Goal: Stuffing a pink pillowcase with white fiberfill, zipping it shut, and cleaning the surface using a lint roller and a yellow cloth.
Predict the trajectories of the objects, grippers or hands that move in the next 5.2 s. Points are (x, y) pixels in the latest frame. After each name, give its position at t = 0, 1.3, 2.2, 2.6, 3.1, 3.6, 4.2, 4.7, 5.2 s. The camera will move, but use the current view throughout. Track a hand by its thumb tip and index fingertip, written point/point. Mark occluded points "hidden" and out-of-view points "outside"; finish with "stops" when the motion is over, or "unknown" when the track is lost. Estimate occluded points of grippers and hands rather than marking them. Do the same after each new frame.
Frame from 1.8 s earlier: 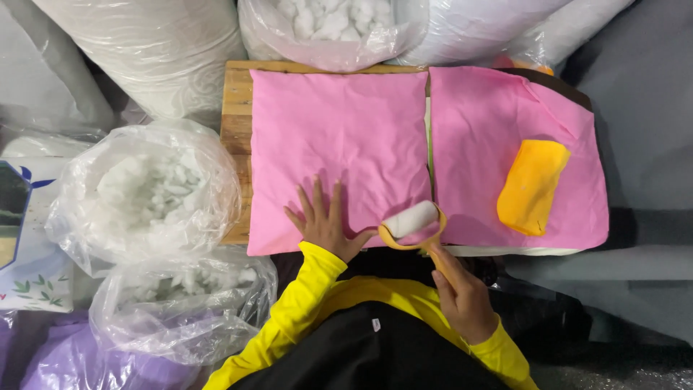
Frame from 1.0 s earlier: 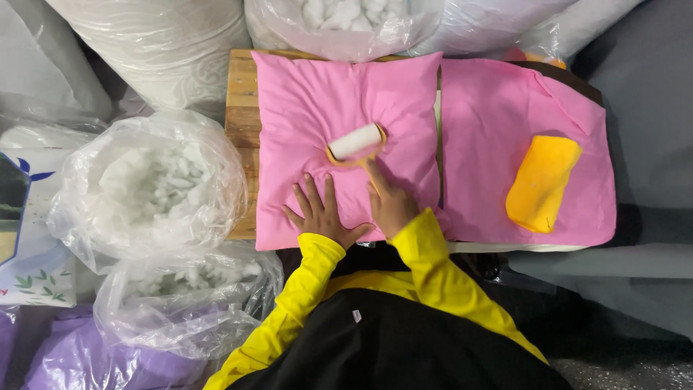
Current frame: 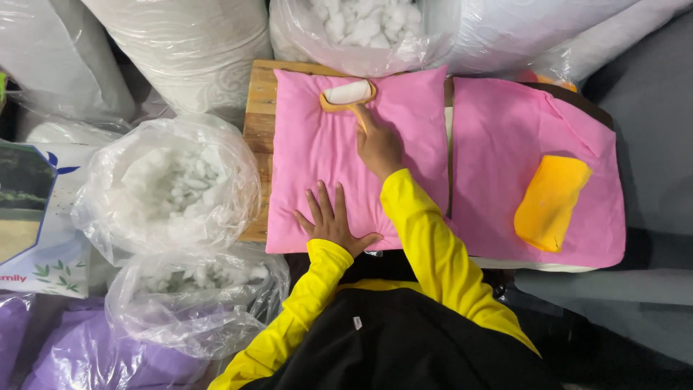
lint roller with orange handle: (352, 102) (553, 148) (578, 128) (578, 128) (563, 132) (561, 145) (538, 168) stops
clear plastic packaging bag: hidden hidden (440, 159) (446, 166) (479, 176) (372, 192) (351, 182) (360, 187) (373, 181)
left hand: (379, 239)/(338, 185) (385, 230)/(347, 184) (453, 190)/(444, 167) (455, 187)/(463, 184) (462, 195)/(480, 184) (255, 180)/(254, 174) (397, 246)/(392, 238) (402, 247)/(403, 241) (407, 251)/(411, 241)
right hand: (357, 129)/(352, 105) (452, 196)/(475, 180) (464, 188)/(483, 175) (470, 191)/(484, 167) (486, 186)/(496, 169) (484, 186)/(500, 169) (419, 222)/(413, 212) (434, 228)/(433, 236) (413, 246)/(432, 241)

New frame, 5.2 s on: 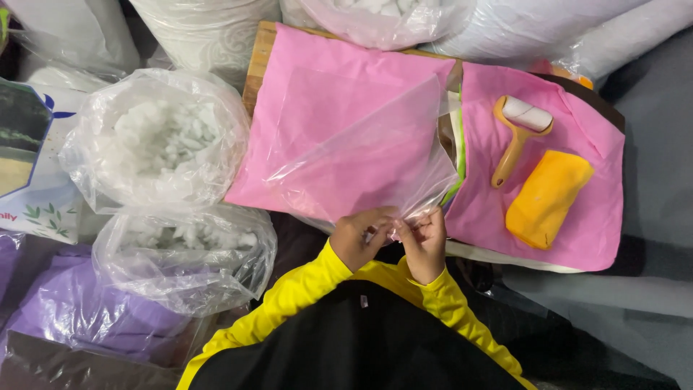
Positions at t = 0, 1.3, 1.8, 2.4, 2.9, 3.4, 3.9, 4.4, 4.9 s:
stuffed pink pillow: (344, 128) (338, 125) (486, 161) (460, 166) (496, 164) (429, 191) (420, 186) (417, 187) (455, 226)
clear plastic packaging bag: (363, 152) (204, 115) (230, 131) (231, 137) (307, 122) (297, 157) (311, 125) (373, 116) (419, 146)
left hand: (389, 226)/(394, 216) (227, 186)/(252, 165) (295, 145)/(303, 108) (313, 163)/(322, 118) (375, 178)/(389, 132) (342, 167)/(343, 125) (383, 198)/(411, 170) (365, 229)/(295, 207) (378, 229)/(387, 194)
right hand: (397, 224)/(417, 220) (379, 146)/(409, 98) (518, 155)/(510, 101) (459, 130)/(477, 101) (488, 135)/(542, 118) (376, 197)/(380, 154) (387, 181)/(374, 159) (434, 181)/(523, 128) (448, 201)/(499, 167)

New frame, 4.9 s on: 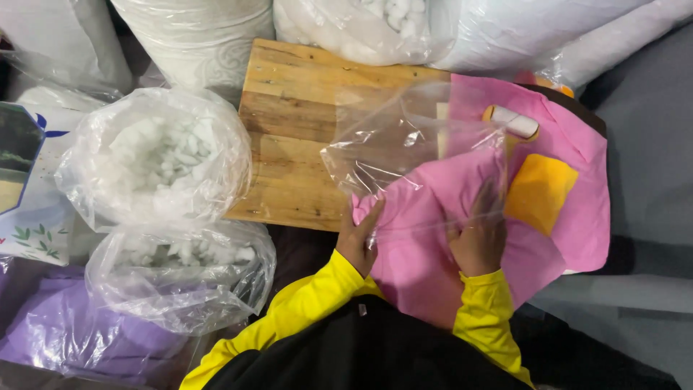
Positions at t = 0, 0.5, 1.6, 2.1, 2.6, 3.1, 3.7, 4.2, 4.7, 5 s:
stuffed pink pillow: (449, 233) (431, 215) (419, 173) (415, 168) (386, 165) (386, 165) (379, 174) (363, 205) (359, 180) (367, 194)
clear plastic packaging bag: (412, 157) (376, 135) (355, 121) (370, 129) (362, 130) (362, 130) (356, 125) (352, 133) (363, 152) (366, 138)
plastic bag of white fiberfill: (366, 25) (366, 25) (366, 25) outside outside outside outside stops
left hand: (375, 238)/(384, 203) (353, 219)/(352, 182) (360, 211)/(365, 165) (357, 8)/(325, 35) (346, 38)/(340, 33) (314, 41)/(314, 36) (357, 193)/(350, 158) (357, 201)/(374, 165) (422, 250)/(440, 241) (347, 212)/(334, 176)
right hand: (443, 209)/(490, 174) (404, 200)/(414, 168) (365, 107)/(374, 107) (378, 161)/(374, 140) (419, 7)/(445, 12) (425, 30)/(427, 27) (404, 171)/(424, 156) (390, 222)/(398, 191) (388, 192)/(411, 162) (397, 178)/(430, 151)

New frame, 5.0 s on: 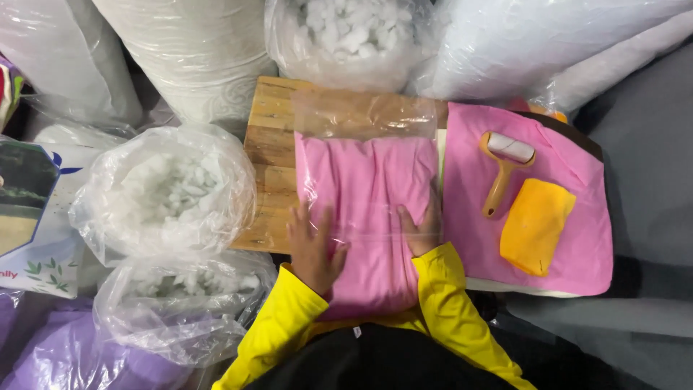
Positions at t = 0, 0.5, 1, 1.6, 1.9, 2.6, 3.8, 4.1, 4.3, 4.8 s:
stuffed pink pillow: (370, 222) (383, 217) (381, 208) (394, 209) (380, 226) (369, 197) (351, 166) (354, 161) (373, 167) (373, 171)
clear plastic packaging bag: (368, 168) (378, 173) (377, 169) (399, 171) (374, 180) (367, 178) (352, 179) (354, 176) (370, 180) (371, 183)
left hand: (351, 244)/(338, 210) (327, 253)/(335, 230) (328, 248)/(331, 231) (358, 255)/(348, 237) (355, 278)/(356, 268) (303, 258)/(303, 238) (420, 241)/(423, 210) (412, 210)/(412, 188) (421, 279)/(430, 253) (367, 169)/(353, 133)
right hand: (399, 208)/(431, 181) (345, 220)/(351, 175) (363, 199)/(384, 152) (401, 189)/(414, 165) (346, 212)/(382, 170) (329, 218)/(351, 171) (430, 225)/(438, 217) (424, 263)/(419, 258) (441, 271)/(437, 256) (373, 159)/(386, 128)

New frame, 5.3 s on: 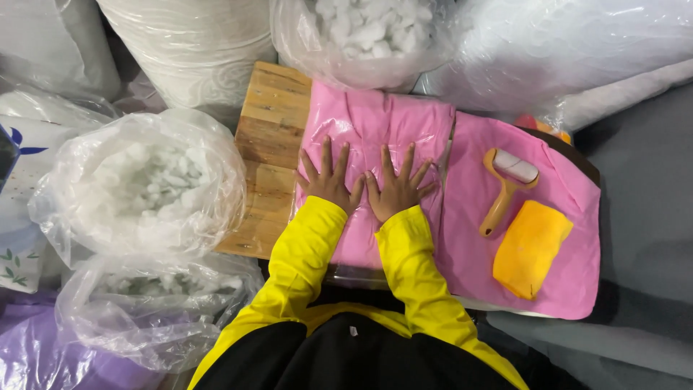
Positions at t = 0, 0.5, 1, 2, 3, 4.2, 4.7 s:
stuffed pink pillow: (374, 173) (372, 183) (373, 203) (369, 180) (364, 175) (371, 185) (359, 193)
clear plastic packaging bag: (371, 182) (369, 190) (372, 209) (368, 187) (364, 182) (371, 193) (358, 203)
yellow cloth: (532, 249) (532, 249) (532, 249) (331, 224) (326, 153) (363, 227) (417, 255)
left hand: (362, 179)/(346, 146) (368, 226)/(345, 177) (367, 270)/(339, 217) (359, 246)/(322, 203) (366, 249)/(326, 199) (368, 256)/(332, 203) (318, 266)/(295, 237)
right hand: (368, 175)/(384, 147) (375, 206)/(390, 176) (422, 240)/(435, 217) (345, 225)/(323, 213) (326, 159)/(313, 147) (378, 228)/(373, 208) (410, 252)/(426, 228)

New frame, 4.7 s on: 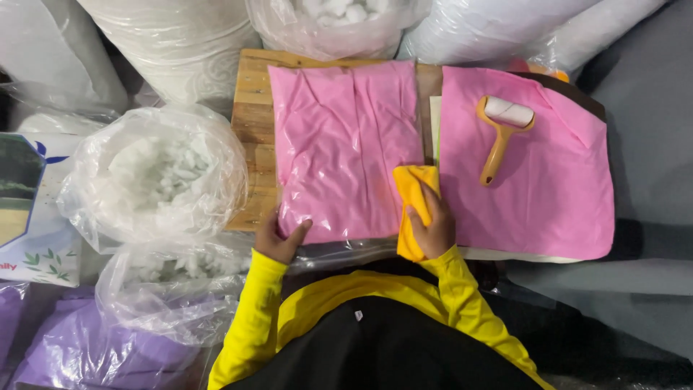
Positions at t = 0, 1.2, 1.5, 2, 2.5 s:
stuffed pink pillow: (349, 152) (362, 150) (363, 153) (359, 157) (365, 152)
clear plastic packaging bag: (349, 163) (362, 158) (363, 161) (360, 165) (366, 161)
yellow cloth: (415, 206) (365, 145) (412, 107) (404, 87) (411, 172)
left hand: (317, 226)/(294, 203) (349, 188)/(332, 160) (354, 188)/(334, 157) (360, 195)/(335, 161) (327, 189)/(296, 174)
right hand: (407, 205)/(420, 179) (381, 144)/(367, 132) (414, 115)/(414, 89) (415, 93)/(407, 75) (421, 189)/(416, 163)

